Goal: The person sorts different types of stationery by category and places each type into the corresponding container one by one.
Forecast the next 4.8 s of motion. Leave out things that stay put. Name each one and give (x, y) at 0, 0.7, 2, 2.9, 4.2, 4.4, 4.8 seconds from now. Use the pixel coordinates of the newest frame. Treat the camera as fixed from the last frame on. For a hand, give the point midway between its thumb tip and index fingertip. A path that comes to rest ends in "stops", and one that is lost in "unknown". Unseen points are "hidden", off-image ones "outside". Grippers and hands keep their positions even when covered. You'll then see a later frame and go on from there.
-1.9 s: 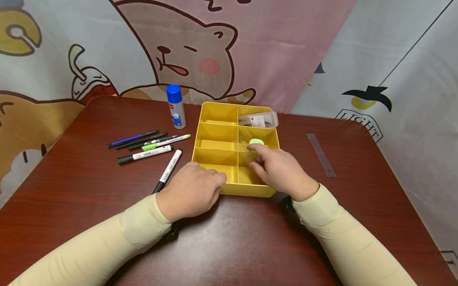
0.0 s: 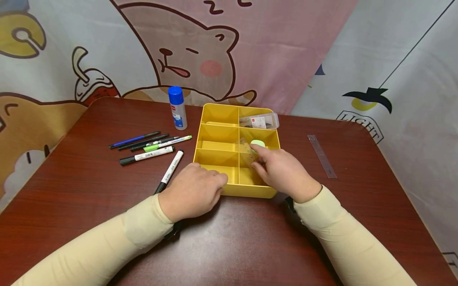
purple-tinted transparent ruler: (322, 156) hidden (319, 152) (315, 137) (270, 137) (268, 137) (260, 148)
right hand: (253, 157) (286, 133) (326, 160) (324, 143) (275, 145) (273, 145) (266, 153)

